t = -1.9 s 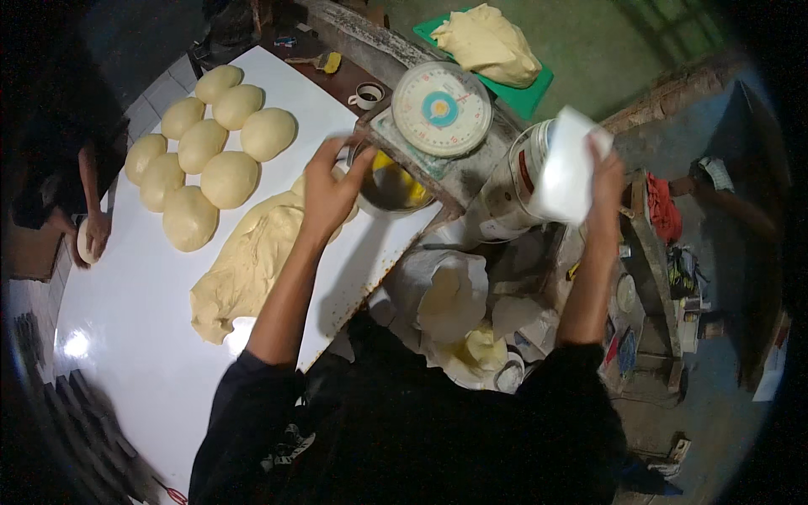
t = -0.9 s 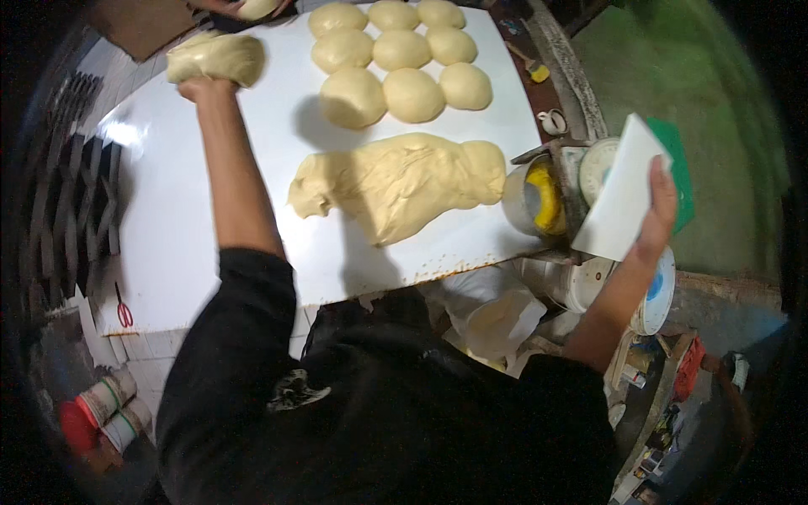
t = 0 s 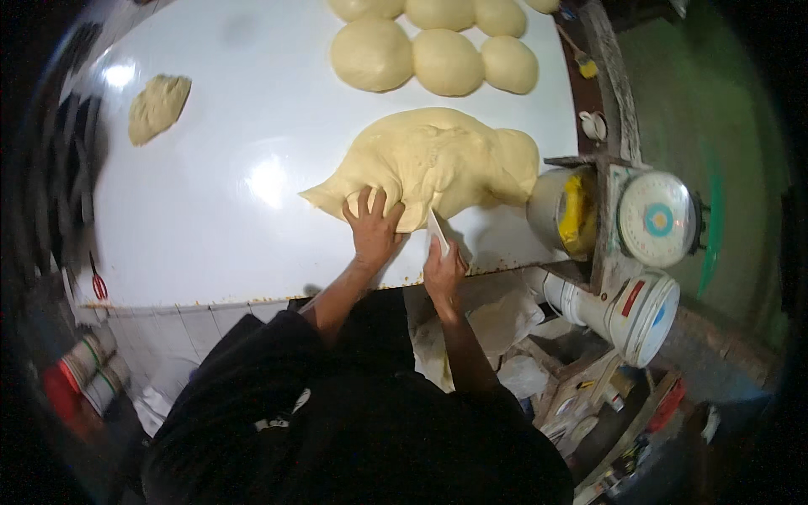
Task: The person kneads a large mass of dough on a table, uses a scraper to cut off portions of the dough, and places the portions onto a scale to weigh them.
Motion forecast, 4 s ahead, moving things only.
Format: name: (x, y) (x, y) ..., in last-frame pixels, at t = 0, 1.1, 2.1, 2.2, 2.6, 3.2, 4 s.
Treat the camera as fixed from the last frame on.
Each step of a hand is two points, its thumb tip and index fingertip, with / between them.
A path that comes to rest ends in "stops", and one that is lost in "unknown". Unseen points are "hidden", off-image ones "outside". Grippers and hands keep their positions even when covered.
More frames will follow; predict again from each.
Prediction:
white plastic dough scraper: (437, 232) (459, 221) (553, 339) (544, 355) (539, 340) (582, 357) (712, 252)
large dough mass: (427, 164) (438, 145) stops
dough portion: hidden (313, 200) (721, 231) (716, 229) (716, 229) (716, 229) (715, 214)
left hand: (398, 232)/(397, 207) (316, 203)/(296, 168) (742, 241)/(744, 216) (758, 228)/(777, 223) unknown
right hand: (434, 239)/(439, 237) (470, 193)/(479, 176) (575, 341)/(567, 331) (566, 354)/(558, 343) (567, 342)/(558, 335) (608, 353)/(605, 346) (721, 227)/(721, 225)

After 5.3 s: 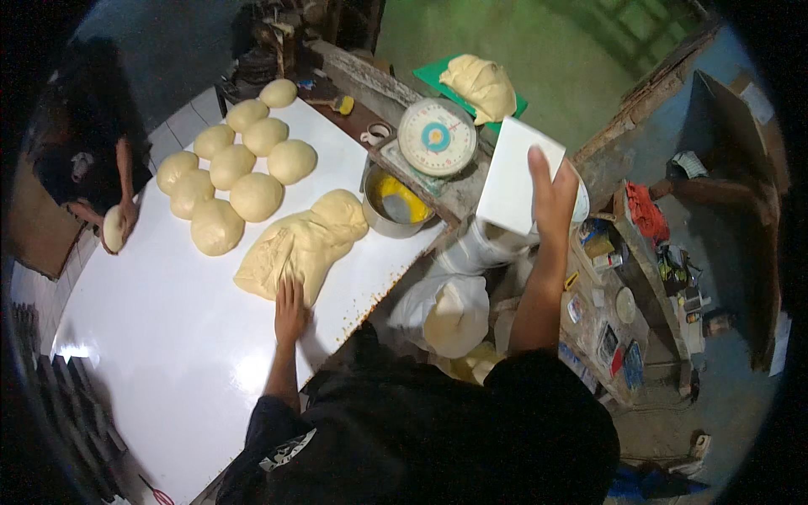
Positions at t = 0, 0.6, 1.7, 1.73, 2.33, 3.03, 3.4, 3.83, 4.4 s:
white plastic dough scraper: (518, 175) (556, 125) (576, 152) (581, 172) (377, 289) (260, 235) (287, 252) (283, 262) (311, 320)
large dough mass: (300, 246) (305, 247) (305, 247) (305, 247) (305, 247) (283, 248) (319, 230) stops
dough portion: (480, 86) (480, 86) (259, 131) (238, 146) (112, 242) stops
dough portion: hidden hidden hidden hidden hidden hidden (247, 274) (248, 293) (235, 170)
left hand: (299, 300)/(290, 277) (348, 160)/(343, 148) (196, 36)/(217, 40) (153, 46)/(175, 44) (295, 274)/(276, 242) (271, 355)/(261, 345) (274, 276)/(241, 253) (261, 298)/(256, 286) (251, 167)/(226, 104)
right hand: (535, 158)/(532, 157) (556, 105)/(550, 114) (626, 136)/(606, 119) (626, 150)/(607, 134) (370, 270)/(377, 273) (257, 239)/(267, 240) (265, 236)/(279, 234) (269, 248)/(276, 238) (289, 302)/(293, 298)

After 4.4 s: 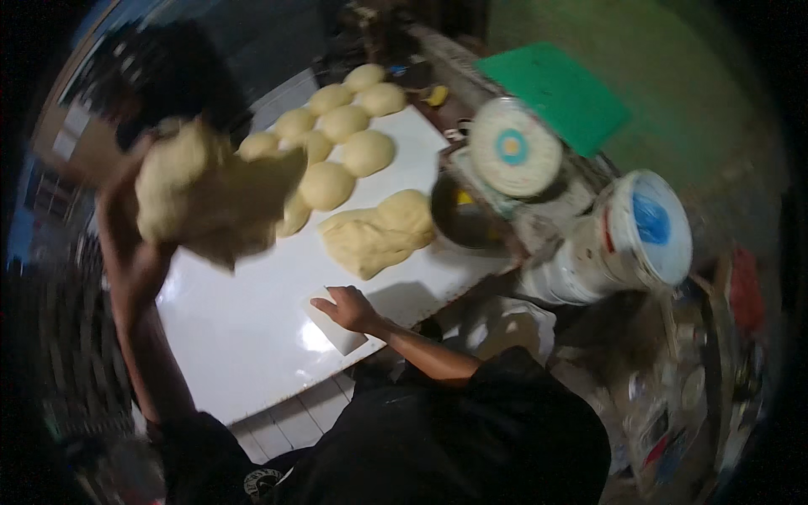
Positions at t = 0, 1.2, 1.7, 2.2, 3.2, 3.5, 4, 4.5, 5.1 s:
white plastic dough scraper: (336, 321) (500, 307) (635, 129) (553, 77) (647, 84) (697, 202) (678, 142) (525, 21) (604, 152)
dough portion: (212, 192) (557, 84) (548, 68) (540, 73) (533, 67) (533, 67) (533, 67) (486, 45) (172, 135)
left hand: (192, 207)/(170, 144) outside (571, 123)/(561, 80) (546, 107)/(543, 98) (374, 275)/(361, 250) (362, 313)/(358, 291) (307, 234)/(307, 229) (447, 38)/(474, 27) (183, 110)/(198, 95)
right hand: (315, 300)/(326, 294) (525, 277)/(511, 277) (629, 102)/(640, 100) (524, 57)/(531, 42) (647, 54)/(665, 51) (717, 179)/(729, 176) (674, 112)/(673, 122) outside (617, 100)/(622, 95)

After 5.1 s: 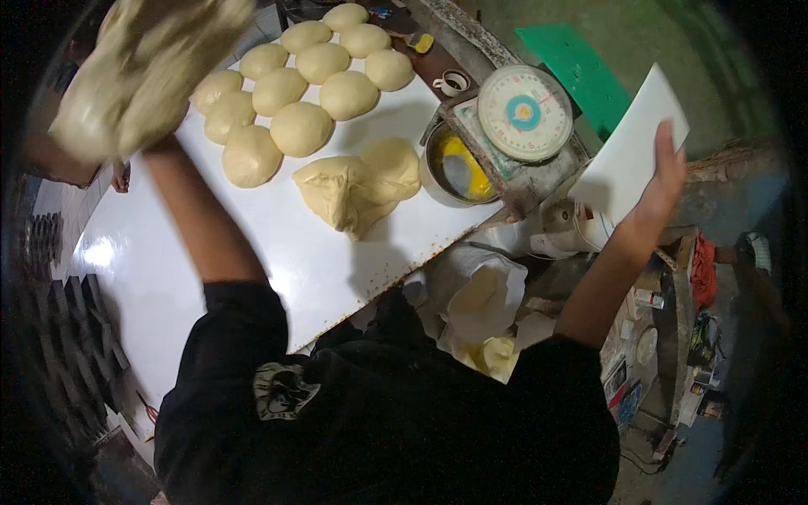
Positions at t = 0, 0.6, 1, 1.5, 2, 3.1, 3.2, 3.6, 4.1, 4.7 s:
white plastic dough scraper: (630, 149) (391, 200) (341, 152) (359, 182) (479, 273) (509, 279) (503, 278) (498, 300) (636, 116) (577, 49)
large dough mass: (356, 184) (348, 176) (350, 177) (380, 162) stops
dough portion: (145, 69) (170, 282) stops
dough portion: hidden hidden hidden (305, 206) (312, 215) (601, 69) (601, 69) (601, 69) (595, 57) outside
left hand: (154, 41)/(173, 23) (355, 228)/(348, 194) (354, 243)/(349, 227) (335, 219)/(318, 177) (325, 210)/(322, 188) unknown
right hand: (657, 116)/(652, 107) (384, 208)/(397, 202) (336, 157)/(344, 152) (363, 157)/(373, 153) (489, 251)/(485, 251) (529, 260)/(526, 259) (521, 261)/(519, 260) (507, 281)/(512, 280) (640, 83)/(642, 86) (554, 23)/(562, 15)

